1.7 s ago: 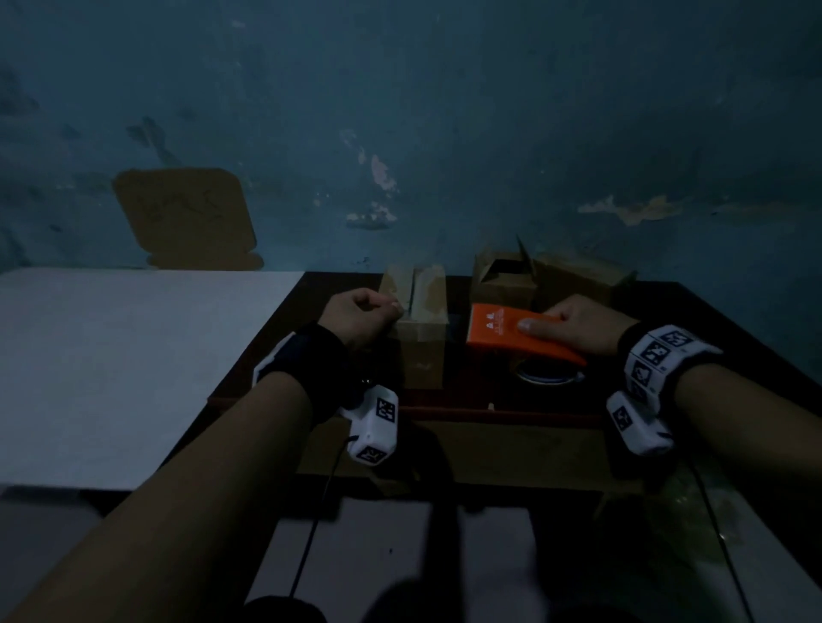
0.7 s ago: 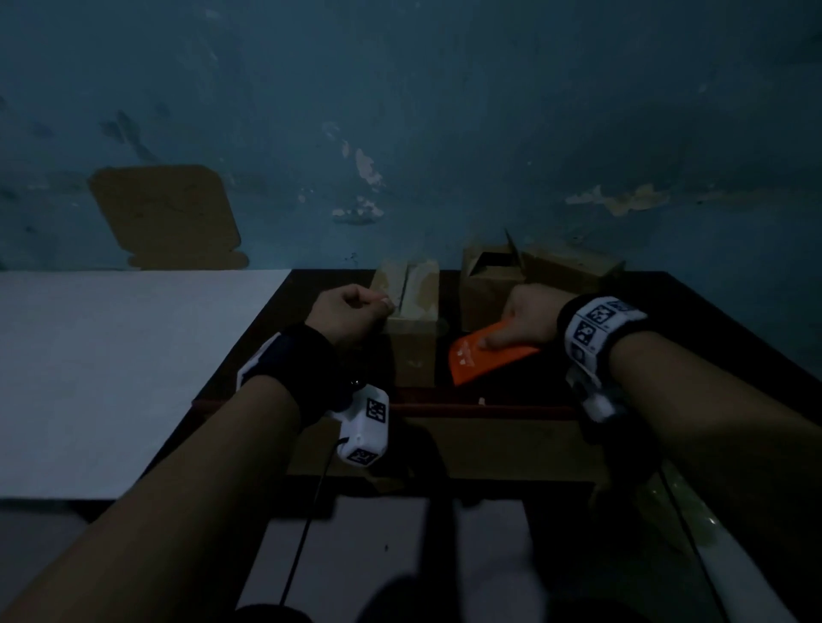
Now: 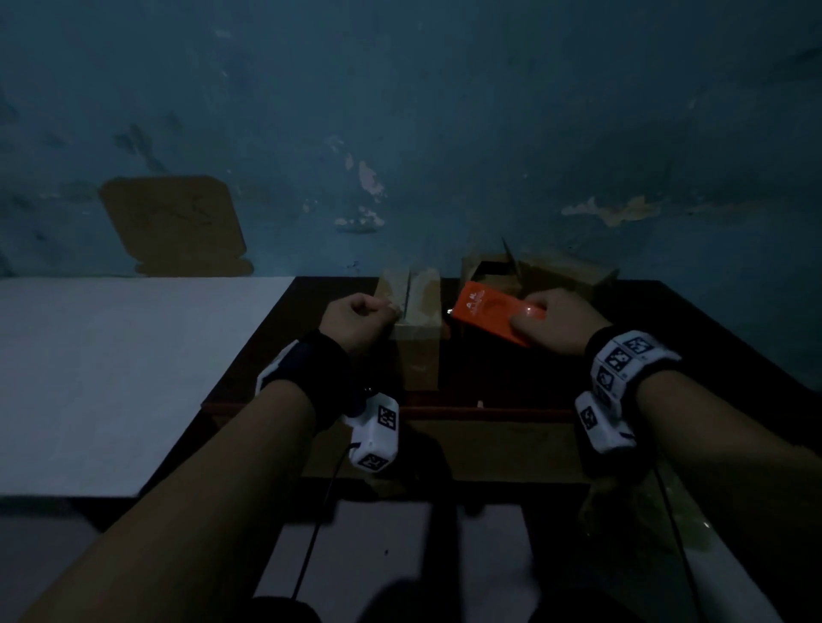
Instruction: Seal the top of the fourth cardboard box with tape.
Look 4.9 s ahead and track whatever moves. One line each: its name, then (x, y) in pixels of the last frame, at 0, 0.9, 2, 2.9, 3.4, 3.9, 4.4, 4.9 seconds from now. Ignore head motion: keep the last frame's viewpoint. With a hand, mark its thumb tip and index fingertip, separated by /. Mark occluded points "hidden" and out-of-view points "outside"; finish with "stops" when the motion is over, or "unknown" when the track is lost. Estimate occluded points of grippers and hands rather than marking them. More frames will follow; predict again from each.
left hand: (397, 305)/(394, 310) (377, 332)/(389, 310) (390, 334)/(386, 320) (376, 311)/(384, 328) (401, 338)/(384, 326) (415, 341)/(394, 318) (398, 334)/(387, 323) (419, 337)/(407, 298)
right hand: (507, 315)/(516, 326) (463, 324)/(447, 317) (437, 334)/(452, 327) (453, 310)/(456, 329) (432, 333)/(458, 332) (427, 339)/(457, 334) (439, 328)/(461, 334) (436, 320)/(451, 328)

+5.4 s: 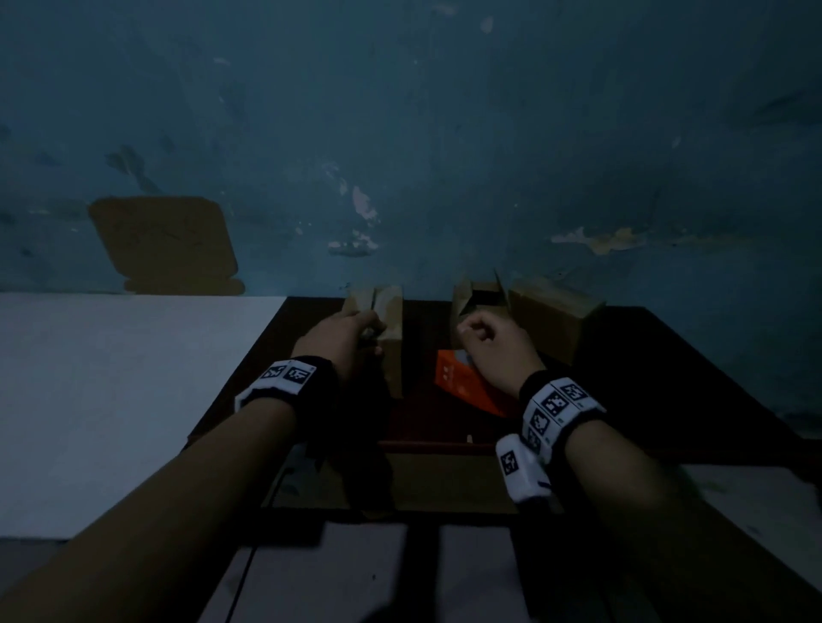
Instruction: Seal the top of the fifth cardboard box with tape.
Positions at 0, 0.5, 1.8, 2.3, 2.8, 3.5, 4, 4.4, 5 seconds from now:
orange tape dispenser: (473, 382) (473, 382) (473, 382) (473, 382) (473, 382) (484, 359) (482, 293) (435, 303) (429, 309)
small cardboard box with worn flaps: (380, 337) (372, 306) hidden (352, 299) stops
small plain cardboard box: (478, 299) (476, 304) (399, 318) (397, 379) (410, 381) (419, 381) (425, 379) (428, 381) (408, 385)
left hand: (378, 351)/(382, 329) (370, 323)/(372, 305) (385, 319)/(347, 246) (370, 356)/(361, 342) (371, 345)/(392, 343) (390, 351)/(394, 351) (401, 347)/(405, 354) (400, 348)/(404, 355) (352, 278)/(371, 305)
right hand: (461, 324)/(459, 331) (454, 296)/(477, 276) (413, 329)/(433, 277) (415, 392)/(422, 346) (450, 336)/(450, 329) (487, 353)/(501, 346) (485, 262)/(491, 287) (428, 266)/(450, 287) (415, 269)/(439, 291)

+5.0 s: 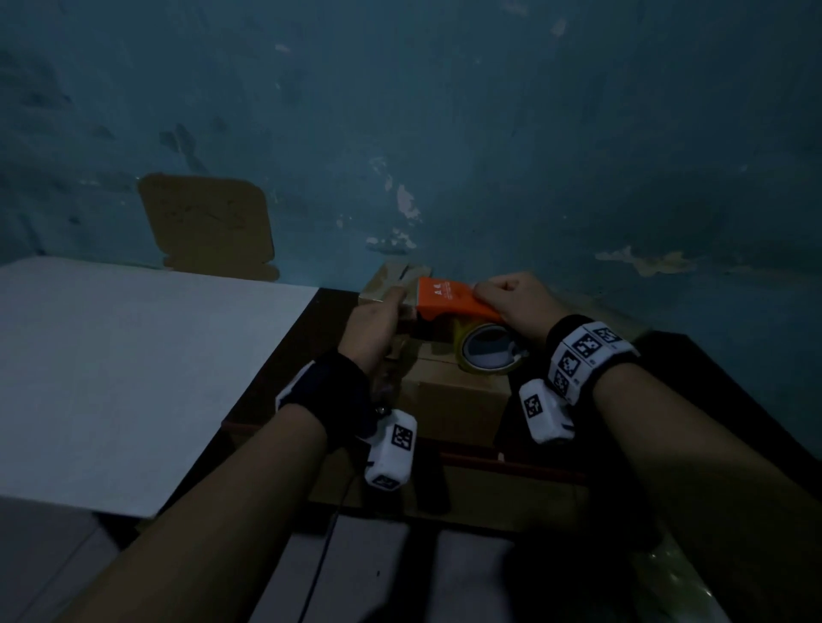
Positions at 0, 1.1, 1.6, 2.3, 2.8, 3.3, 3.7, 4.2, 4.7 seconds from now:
orange tape dispenser: (471, 320) (470, 333) (471, 336) (466, 335) (464, 335) (466, 334) (463, 334) (467, 335) (481, 341)
left hand: (403, 284)/(418, 313) (391, 320)/(398, 353) (380, 341)/(391, 369) (389, 349)/(386, 383) (397, 356)/(407, 387) (390, 375)/(397, 379) (400, 329)/(422, 350) (397, 346)/(412, 353) (403, 358)/(415, 348)
right hand: (467, 280)/(492, 306) (456, 290)/(472, 315) (458, 291)/(489, 314) (456, 289)/(487, 310) (453, 292)/(478, 309) (454, 291)/(475, 313) (459, 288)/(478, 311) (464, 289)/(479, 310) (451, 295)/(491, 311)

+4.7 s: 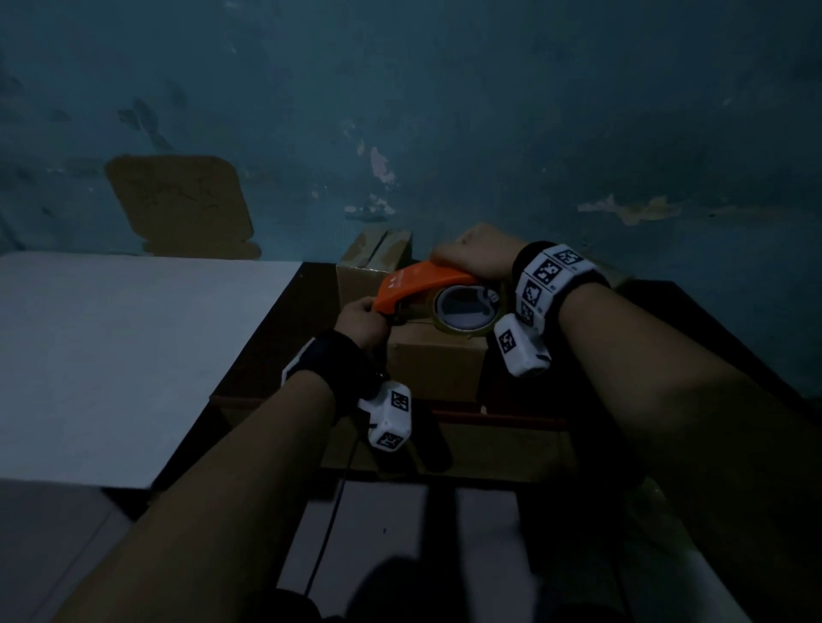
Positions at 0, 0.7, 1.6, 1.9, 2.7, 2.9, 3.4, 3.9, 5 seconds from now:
orange tape dispenser: (444, 293) (459, 297) (455, 305) (445, 305) (447, 311) (452, 316) (502, 329) (500, 326) (485, 336)
small plain cardboard box: (435, 361) (439, 360) (402, 357) (401, 355) (401, 361) (401, 361) (399, 351) (409, 351) (382, 358)
left hand: (380, 321)/(393, 311) (386, 293)/(397, 309) (357, 297)/(366, 305) (362, 287)/(375, 297) (385, 296)/(378, 308) (384, 288)/(377, 313) (383, 291)/(372, 317) (417, 287)/(394, 305) (438, 296)/(413, 317)
right hand: (419, 252)/(460, 265) (443, 259)/(485, 265) (447, 270)/(471, 293) (433, 268)/(458, 293) (436, 268)/(472, 289) (443, 278)/(466, 307) (498, 289)/(515, 316) (494, 286)/(503, 311) (482, 303)/(500, 333)

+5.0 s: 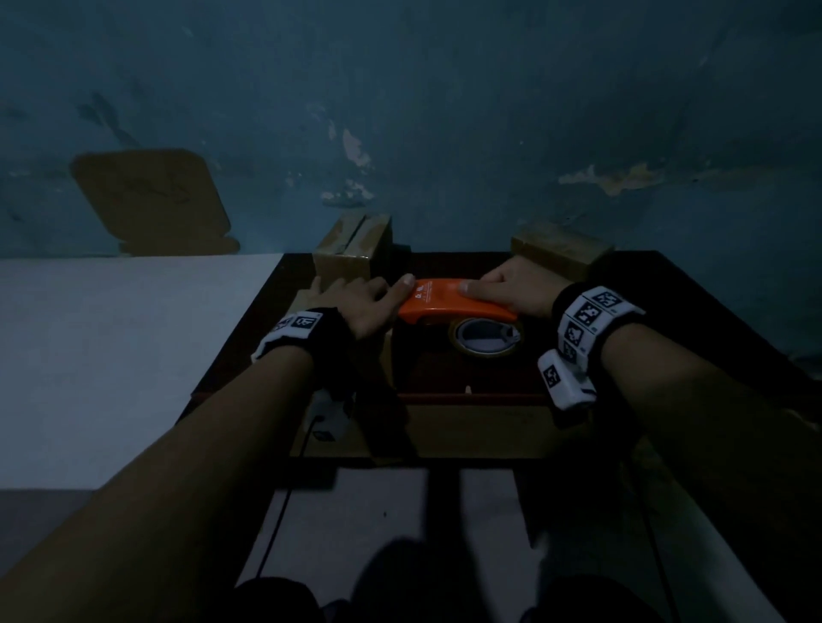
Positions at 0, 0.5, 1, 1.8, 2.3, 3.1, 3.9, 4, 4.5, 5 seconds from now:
orange tape dispenser: (462, 315) (479, 319) (488, 322) (469, 329) (460, 333) (468, 319) (469, 321) (470, 318) (475, 305) (478, 284)
small plain cardboard box: (358, 343) (359, 342) (360, 341) (361, 341) (358, 342) (363, 340) (360, 342) (357, 341) (373, 311) (389, 308)
left hand: (412, 276)/(391, 301) (423, 292)/(387, 300) (413, 294)/(385, 298) (383, 285)/(386, 303) (403, 289)/(389, 304) (411, 300)/(393, 303) (410, 315)/(395, 286) (412, 319)/(398, 282) (387, 330)/(400, 312) (401, 280)/(407, 308)
right hand: (458, 281)/(478, 310) (478, 288)/(494, 314) (482, 294)/(495, 319) (442, 309)/(476, 327) (429, 316)/(463, 328) (450, 296)/(491, 313) (455, 297)/(487, 324) (457, 295)/(490, 324) (469, 275)/(500, 314) (471, 254)/(497, 294)

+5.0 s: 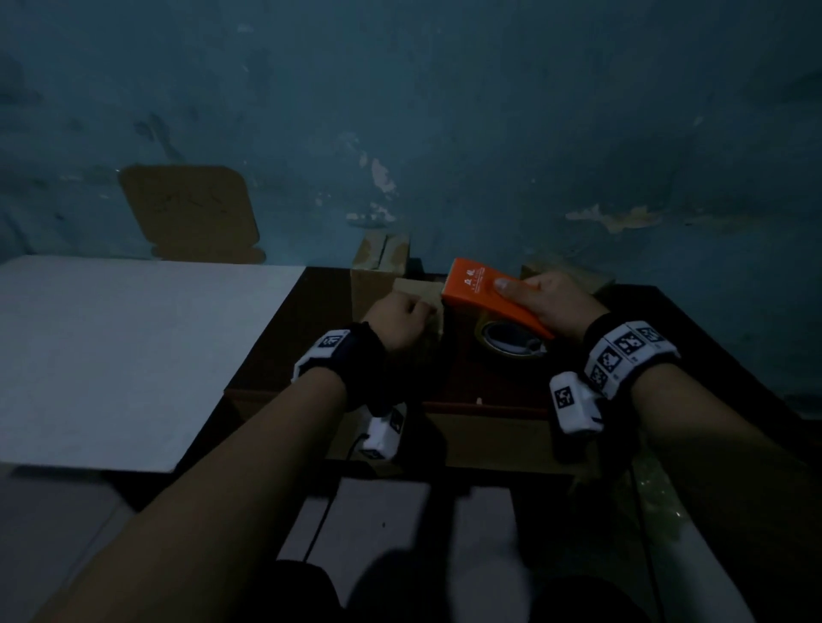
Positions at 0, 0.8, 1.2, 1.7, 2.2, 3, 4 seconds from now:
orange tape dispenser: (498, 306) (495, 302) (490, 307) (520, 316) (531, 314) (504, 334) (502, 340)
small plain cardboard box: (419, 321) (434, 332) stops
left hand: (428, 298)/(432, 323) (435, 278)/(432, 308) (423, 296)/(429, 328) (391, 319)/(403, 338) (394, 320)/(405, 340) (394, 332)/(399, 350) (374, 317)/(378, 333)
right hand: (494, 279)/(514, 315) (487, 281)/(503, 311) (481, 265)/(522, 295) (505, 280)/(541, 310) (519, 282)/(557, 307) (493, 307)/(514, 334) (493, 311)/(519, 337)

